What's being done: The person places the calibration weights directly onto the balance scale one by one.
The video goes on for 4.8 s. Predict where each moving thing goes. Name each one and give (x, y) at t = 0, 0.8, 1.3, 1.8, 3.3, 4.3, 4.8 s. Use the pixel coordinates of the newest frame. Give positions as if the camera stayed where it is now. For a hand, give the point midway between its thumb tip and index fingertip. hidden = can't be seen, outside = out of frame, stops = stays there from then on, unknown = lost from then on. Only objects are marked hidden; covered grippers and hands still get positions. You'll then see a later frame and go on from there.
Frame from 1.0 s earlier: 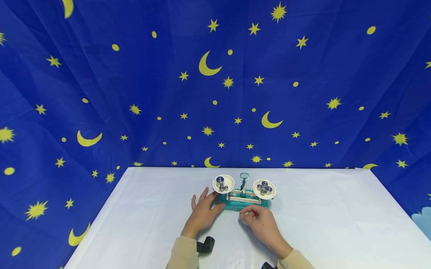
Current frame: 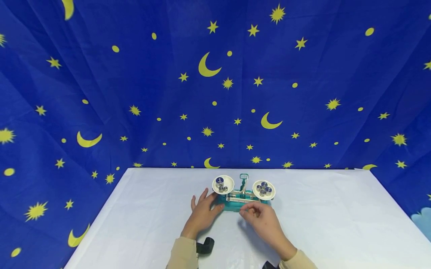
small silver calibration weight: (240, 213) (237, 201) (234, 194) (232, 191) (227, 188) stops
right hand: (239, 213) (236, 202) (233, 195) (231, 191) (227, 186) stops

